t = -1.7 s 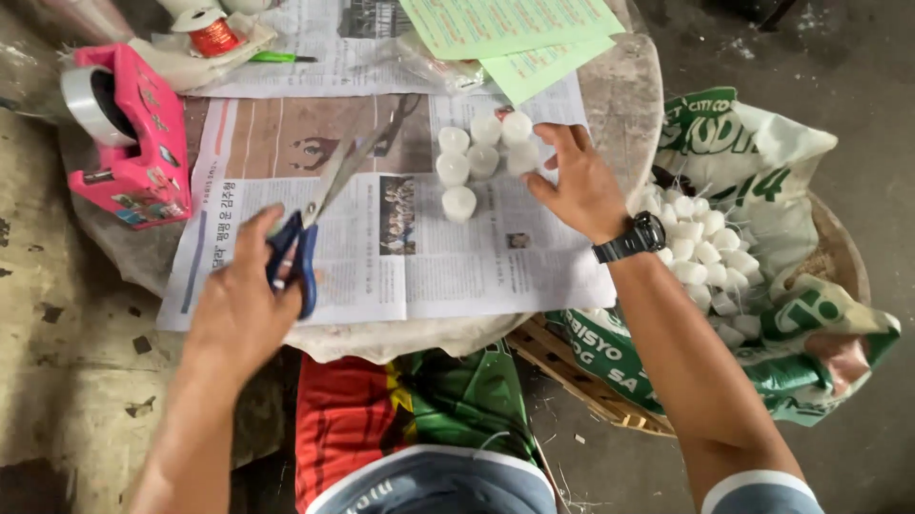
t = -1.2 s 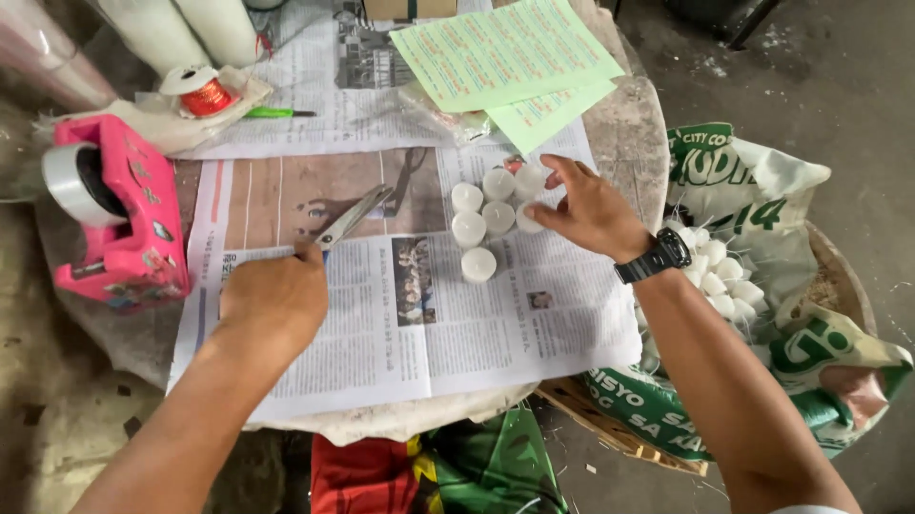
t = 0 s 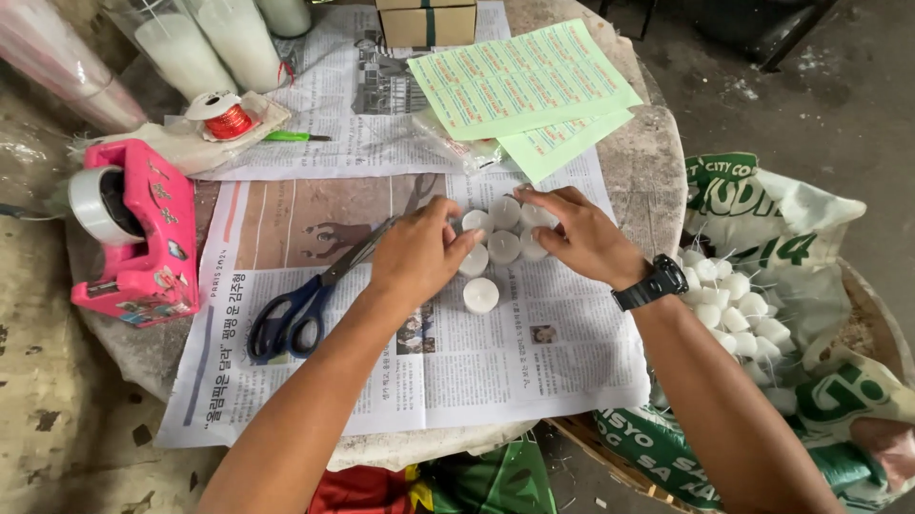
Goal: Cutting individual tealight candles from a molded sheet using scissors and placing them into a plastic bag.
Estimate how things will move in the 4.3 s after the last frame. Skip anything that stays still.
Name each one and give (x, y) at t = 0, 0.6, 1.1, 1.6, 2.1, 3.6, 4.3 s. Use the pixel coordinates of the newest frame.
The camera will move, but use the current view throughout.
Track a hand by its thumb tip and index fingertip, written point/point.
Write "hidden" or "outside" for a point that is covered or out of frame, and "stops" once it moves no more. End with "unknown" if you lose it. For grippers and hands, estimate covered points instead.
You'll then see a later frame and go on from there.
white tealight candle: (480, 296) (478, 288) (481, 292) (480, 287) (480, 291) (473, 275) (473, 275)
white tealight candle: (538, 216) (544, 277) (541, 277) (535, 279) (530, 275) (508, 277) (508, 277)
white tealight candle: (533, 246) (525, 303) (519, 297) (514, 296) (513, 295) (515, 313) (515, 313)
left hand: (474, 238)/(458, 217) (489, 313)/(458, 268) (497, 304)/(471, 271) (492, 280)/(464, 242) (498, 276)/(460, 238) (307, 350)/(281, 329) (311, 335)/(301, 307)
right hand: (538, 229)/(522, 193) (538, 321)/(537, 259) (534, 324)/(546, 266) (521, 328)/(539, 266) (519, 330)/(535, 265) (545, 354)/(553, 309) (683, 382)/(697, 356)

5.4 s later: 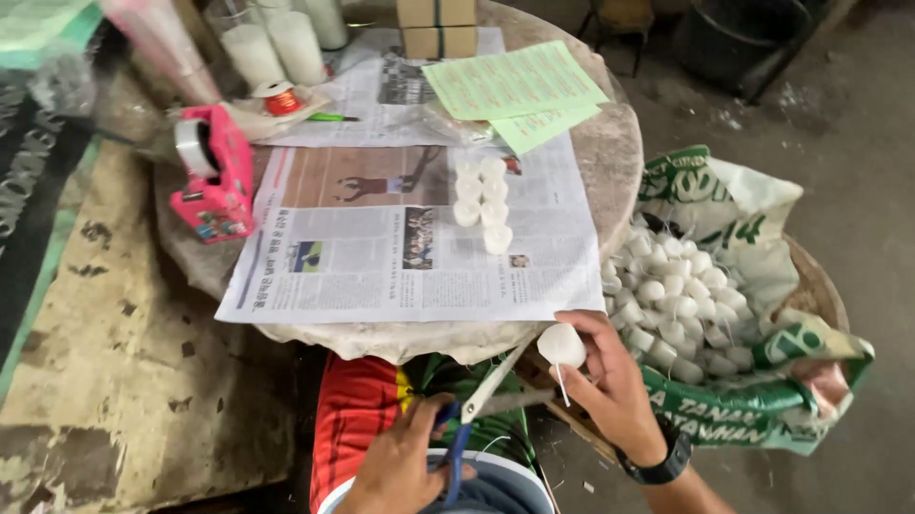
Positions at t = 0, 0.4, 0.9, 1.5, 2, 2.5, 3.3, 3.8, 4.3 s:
blue-handled scissors: (467, 411) (466, 399) (472, 407) (480, 409) (481, 409) (475, 412) (477, 413) (477, 415) (430, 411)
white tealight candle: (560, 346) (535, 364) (530, 368) (523, 389) (524, 385) (524, 363) (526, 365) (523, 366) (518, 355)
left hand: (473, 476)/(447, 399) (473, 458)/(451, 393) (479, 463)/(454, 398) (492, 463)/(470, 411) (489, 459)/(471, 418) (475, 462)/(457, 404) (478, 464)/(460, 416) (481, 466)/(457, 421) (442, 463)/(422, 398)
right hand: (558, 363)/(559, 319) (523, 380)/(522, 372) (520, 386)/(528, 332) (504, 401)/(522, 373) (505, 398)/(523, 373) (530, 381)/(522, 345) (519, 380)/(518, 358) (518, 382)/(522, 358) (519, 376)/(513, 348)

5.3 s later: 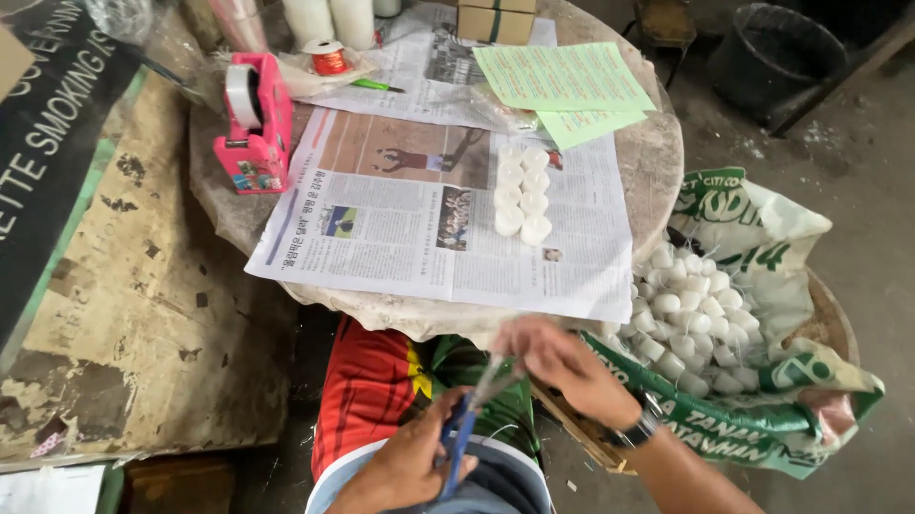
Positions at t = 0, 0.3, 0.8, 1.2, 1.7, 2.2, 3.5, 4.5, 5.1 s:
blue-handled scissors: (473, 401) (526, 397) (520, 403) (515, 401) (512, 410) (494, 391) (505, 390) (480, 388) (486, 391)
white tealight candle: hidden hidden hidden (673, 300) (635, 319) (586, 341) (559, 367) (563, 343) (559, 348)
left hand: (475, 466)/(475, 392) (493, 421)/(503, 390) (483, 423)/(504, 382) (495, 439)/(497, 377) (485, 446)/(493, 401) (501, 448)/(480, 388) (508, 439)/(491, 395) (478, 436)/(463, 382) (481, 433)/(467, 378)
right hand: (528, 356)/(514, 363) (652, 386)/(645, 377) (667, 308)/(667, 292) (645, 324)/(644, 302) (663, 314)/(618, 303) (605, 358)/(583, 332) (576, 362)/(560, 358) (578, 360)/(562, 317) (582, 356)/(556, 328)

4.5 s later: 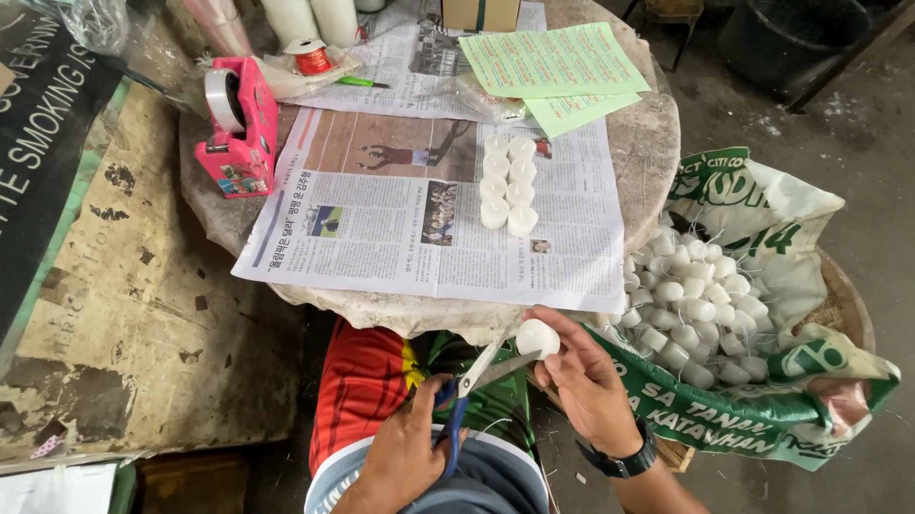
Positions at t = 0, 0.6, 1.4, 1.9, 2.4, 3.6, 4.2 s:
blue-handled scissors: (465, 385) (469, 388) (481, 397) (478, 393) (483, 390) (469, 383) (434, 376)
white tealight candle: (538, 340) (537, 344) (526, 348) (533, 341) (531, 348) (535, 342) (530, 304)
left hand: (462, 434)/(447, 379) (464, 430)/(449, 375) (480, 442)/(466, 393) (480, 446)/(464, 394) (485, 443)/(469, 393) (482, 435)/(464, 387) (454, 424)/(436, 380)
right hand: (551, 357)/(538, 312) (558, 352)/(535, 324) (530, 364)/(526, 332) (541, 359)/(545, 321) (527, 362)/(540, 344) (531, 360)/(552, 341) (518, 312)/(533, 288)

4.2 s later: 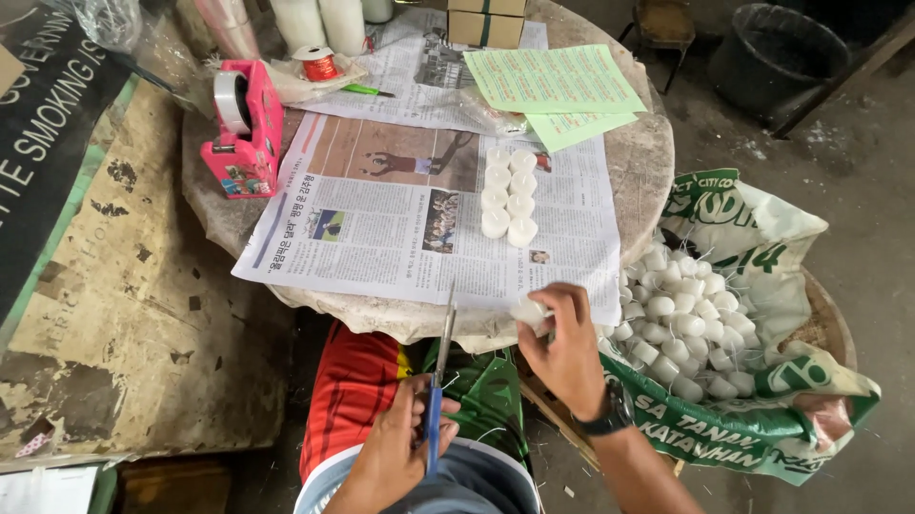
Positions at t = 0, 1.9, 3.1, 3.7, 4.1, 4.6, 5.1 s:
blue-handled scissors: (436, 381) hidden hidden (455, 432) (473, 412) (476, 408) (481, 411)
white tealight candle: (530, 313) (497, 244) stops
white tealight candle: hidden hidden (687, 296) (585, 387) (611, 377) (584, 399) (563, 408)
right hand: (520, 320)/(536, 297) (561, 378)/(550, 381) (696, 302)/(689, 282) (594, 403)/(580, 367) (611, 399)/(607, 358) (596, 419)/(576, 374) (573, 430)/(556, 389)

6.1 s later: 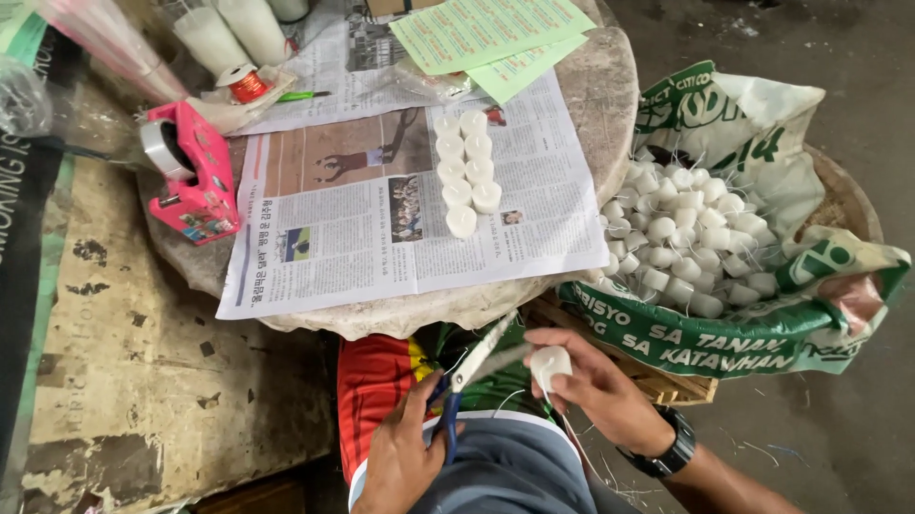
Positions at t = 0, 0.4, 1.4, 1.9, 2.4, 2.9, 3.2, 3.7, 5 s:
blue-handled scissors: (457, 381) (458, 376) (470, 400) (465, 391) (449, 381) (467, 401) (478, 398) (477, 399) (469, 406)
white tealight candle: (550, 367) (534, 391) (582, 337) (537, 393) (542, 354) (560, 341) (536, 363) (525, 383) (533, 368)
left hand: (458, 423)/(438, 374) (459, 414)/(434, 365) (469, 441)/(449, 380) (457, 425)/(441, 372) (460, 429)/(431, 370) (467, 456)/(455, 394) (482, 452)/(464, 389) (478, 453)/(464, 393) (461, 449)/(453, 390)
right hand: (557, 370)/(529, 339) (553, 357)/(511, 375) (596, 338)/(563, 309) (545, 406)/(518, 365) (556, 369)/(532, 335) (575, 351)/(564, 313) (536, 380)/(537, 333) (523, 399)/(523, 355) (547, 376)/(531, 346)

